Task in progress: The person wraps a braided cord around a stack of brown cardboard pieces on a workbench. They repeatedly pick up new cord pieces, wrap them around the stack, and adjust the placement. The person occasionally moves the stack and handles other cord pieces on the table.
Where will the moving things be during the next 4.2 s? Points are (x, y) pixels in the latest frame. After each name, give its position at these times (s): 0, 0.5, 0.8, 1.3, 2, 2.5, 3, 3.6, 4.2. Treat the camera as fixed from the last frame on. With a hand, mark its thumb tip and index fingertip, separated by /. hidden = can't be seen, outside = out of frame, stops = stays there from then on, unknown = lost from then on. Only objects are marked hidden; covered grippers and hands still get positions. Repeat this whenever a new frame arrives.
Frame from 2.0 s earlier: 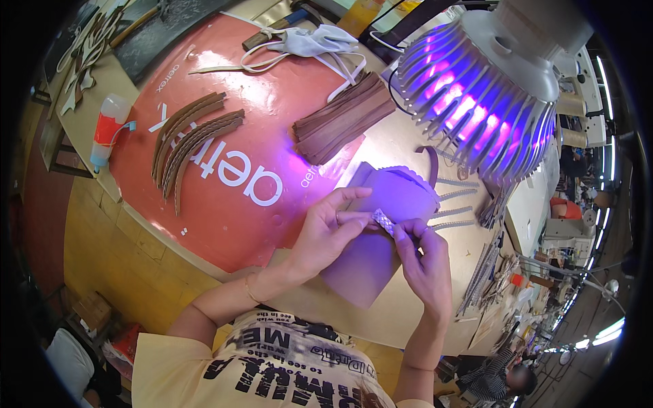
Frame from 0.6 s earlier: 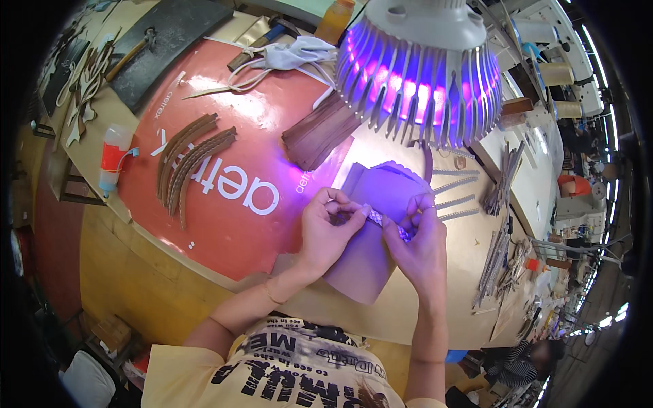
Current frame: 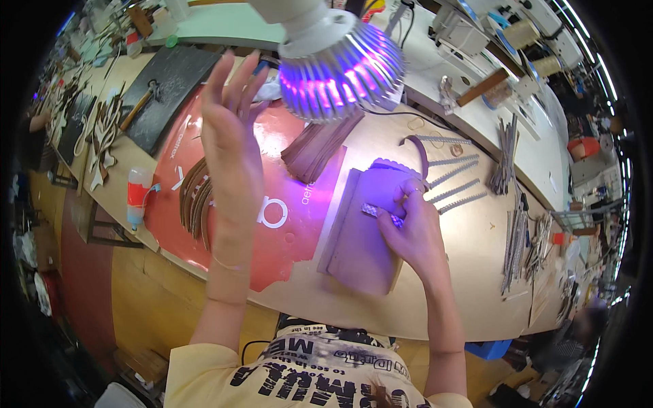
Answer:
UV lamp with finned metal head: (337, 63) (262, 101) (277, 92) (246, 72) stops
silver braided cord: (384, 215) (382, 213) (382, 215) (391, 219) (394, 224) (395, 226) (398, 234) (390, 237) (389, 239)
brown leather strip: (377, 217) (377, 216) (377, 217) (380, 213) (389, 219) (392, 220) (391, 228) (388, 233) (390, 235)
left hand: (223, 105)/(243, 55) (228, 113)/(246, 48) (182, 131)/(226, 85) (380, 261)/(370, 210) (377, 263)/(371, 210) (374, 259)/(367, 208) (377, 277)/(374, 224) (378, 280)/(373, 222) (385, 286)/(385, 227)
right hand: (383, 211)/(399, 198) (380, 213)/(396, 196) (382, 213)/(396, 197) (381, 214)/(398, 199) (404, 227)/(408, 236) (395, 230)/(409, 250) (399, 233)/(411, 241) (397, 243)/(402, 254) (402, 245)/(407, 252)

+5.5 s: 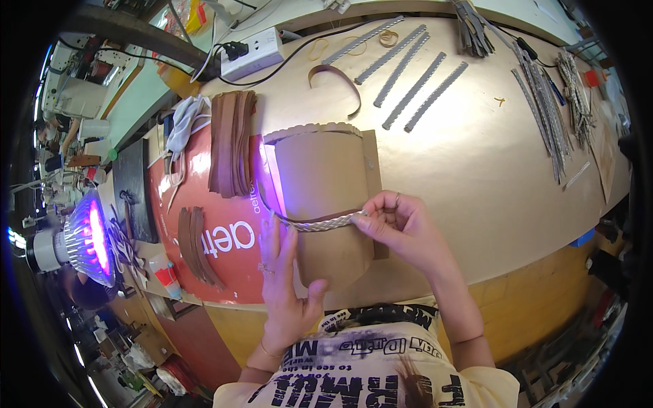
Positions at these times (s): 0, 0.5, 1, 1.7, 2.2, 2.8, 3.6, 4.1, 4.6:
silver braided cord: (318, 225) (327, 221) (293, 220) (320, 205) (259, 232) (199, 227) hidden hidden hidden
brown leather strip: (314, 219) (324, 215) (293, 220) (319, 206) (257, 229) (199, 227) hidden hidden hidden
silver braided cord: (436, 96) (436, 96) (436, 96) (436, 96) (436, 96) (436, 96) (436, 150) (429, 152) (395, 186)
brown leather strip: hidden hidden hidden hidden hidden hidden (251, 129) (240, 158) (183, 321)
curved brown cardboard stack: (324, 202) (324, 202) (324, 202) (326, 196) (317, 228) (328, 208) stops
left hand: (331, 274)/(294, 224) (351, 272)/(316, 219) (349, 285)/(321, 232) (311, 217)/(298, 195) (266, 246)/(270, 234) (206, 241)/(198, 232) (243, 92)/(237, 87) (236, 148)/(230, 137) (185, 324)/(168, 321)
right hand: (356, 219)/(362, 218) (349, 214)/(364, 202) (340, 271)/(336, 212) (358, 244)/(354, 224) (320, 297)/(305, 296) (449, 125)/(442, 108) (445, 146)/(448, 139) (440, 154)/(442, 147) (408, 191)/(416, 186)

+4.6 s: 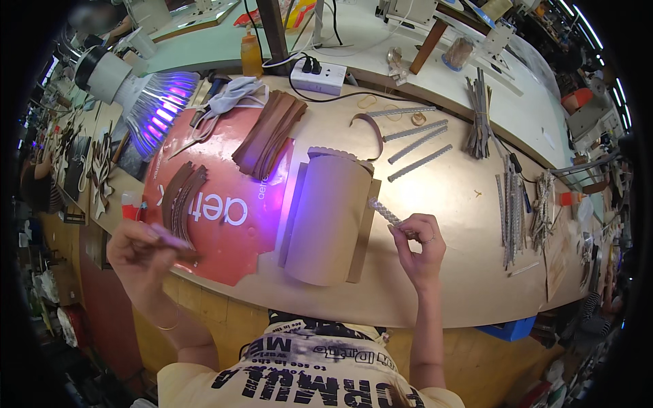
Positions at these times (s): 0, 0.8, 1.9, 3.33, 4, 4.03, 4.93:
silver braided cord: (390, 216) (282, 181) (314, 196) (314, 204) (344, 188) (353, 190) (298, 202)
brown leather strip: (173, 245) (294, 218) (317, 208) (329, 209) (337, 211) (335, 210) (309, 207)
left hand: (175, 248)/(158, 236) (309, 218)/(301, 197) (312, 204)/(313, 177) (318, 220)/(318, 205) (322, 211)/(321, 203) (319, 210)/(319, 204) (297, 205)/(295, 185)
right hand: (392, 228)/(401, 225) (303, 186)/(301, 168) (338, 212)/(341, 212) (339, 206)/(346, 221) (362, 198)/(362, 219) (371, 199)/(369, 221) (316, 204)/(323, 209)

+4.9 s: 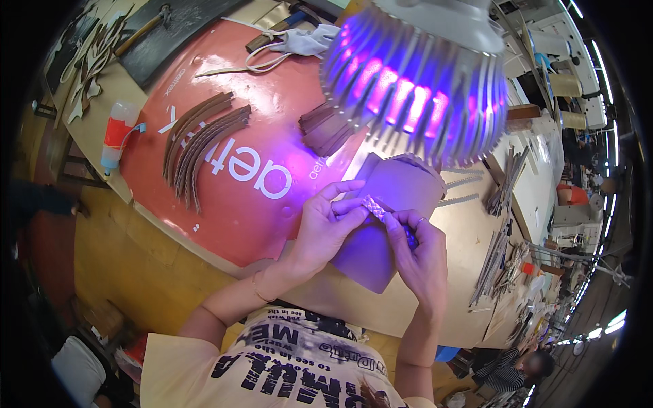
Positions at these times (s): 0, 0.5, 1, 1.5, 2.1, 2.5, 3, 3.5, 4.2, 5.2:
silver braided cord: (386, 216) (385, 215) (385, 216) (387, 216) (388, 216) (387, 215) (382, 216) (401, 227) (442, 260) (388, 222)
brown leather strip: (377, 215) (375, 216) (375, 217) (376, 217) (376, 216) (376, 214) (371, 215) (395, 222) (438, 251) (381, 222)
left hand: (365, 208)/(362, 182) (365, 209)/(363, 181) (364, 209)/(363, 181) (364, 210)/(363, 182) (363, 204)/(361, 179) (361, 200)/(356, 183) (351, 198)/(345, 191) (371, 206)/(367, 199) (421, 246)/(422, 237) (356, 195)/(350, 191)
right hand: (392, 220)/(390, 224) (389, 217)/(390, 220) (390, 217)/(390, 223) (392, 217)/(392, 224) (390, 215)/(391, 221) (388, 215)/(393, 221) (382, 213)/(392, 222) (417, 235)/(424, 241) (452, 268)/(452, 274) (403, 226)/(404, 234)

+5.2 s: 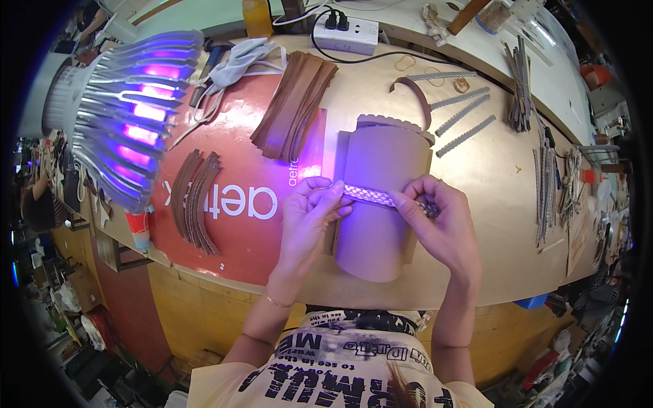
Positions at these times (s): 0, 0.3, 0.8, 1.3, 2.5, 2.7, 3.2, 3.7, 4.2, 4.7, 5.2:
silver braided cord: (380, 198) (380, 199) (385, 201) (392, 202) (400, 205) (400, 206) (395, 206) (391, 202) (393, 199) (389, 200) (396, 197)
brown leather strip: (371, 201) (372, 202) (377, 197) (384, 196) (389, 197) (389, 197) (386, 199) (386, 197) (386, 202) (384, 196) (386, 203)
left hand: (334, 184)/(330, 182) (338, 185)/(331, 187) (375, 231)/(359, 185) (396, 277)/(391, 205) (399, 284)/(399, 208) (398, 285)/(397, 209) (396, 286)/(393, 211) (386, 281)/(368, 201) (396, 278)/(386, 205) (406, 275)/(392, 204) (411, 272)/(388, 203)
right hand: (394, 197)/(404, 203) (395, 200)/(405, 205) (391, 200)/(405, 205) (409, 200)/(420, 207) (420, 205)/(430, 213) (419, 206)/(428, 216) (411, 205)/(417, 217) (407, 203)/(418, 215) (408, 196)/(422, 201) (406, 197)/(424, 208) (419, 191)/(429, 199)

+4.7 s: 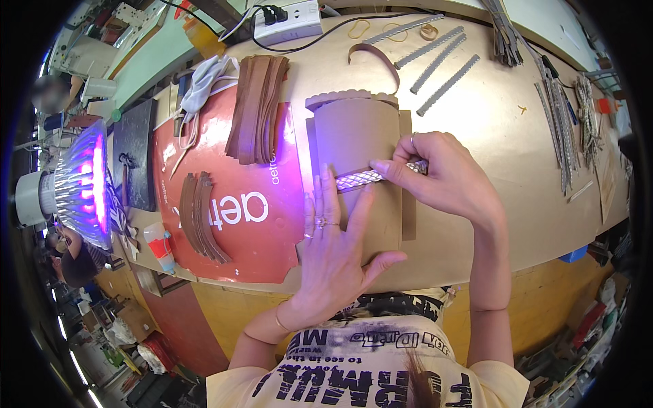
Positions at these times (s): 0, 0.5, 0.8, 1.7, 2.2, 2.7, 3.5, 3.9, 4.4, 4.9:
silver braided cord: (363, 177) (364, 174) (366, 176) (361, 180) (364, 179) (363, 183) (371, 171) (357, 164) (362, 195) (217, 188)
brown leather strip: (357, 174) (360, 182) (363, 180) (360, 176) (362, 175) (362, 179) (372, 168) (357, 164) (363, 196) (217, 188)
curved brown cardboard stack: (360, 173) (360, 173) (360, 173) (360, 173) (360, 173) (360, 173) (360, 173) (364, 168) (360, 138) (354, 154)
left hand: (401, 255)/(366, 182) (405, 252)/(363, 181) (403, 255)/(365, 184) (403, 259)/(364, 185) (403, 261)/(359, 174) (399, 268)/(352, 181) (397, 250)/(352, 173) (387, 227)/(347, 166) (354, 209)/(338, 193) (218, 205)/(216, 201)
right hand: (379, 170)/(408, 178) (383, 163)/(403, 168) (390, 163)/(404, 169) (386, 171)/(399, 179) (391, 164)/(399, 178) (393, 158)/(396, 172) (408, 143)/(409, 144) (375, 195)/(385, 143) (394, 157)/(394, 125) (395, 153)/(391, 129)

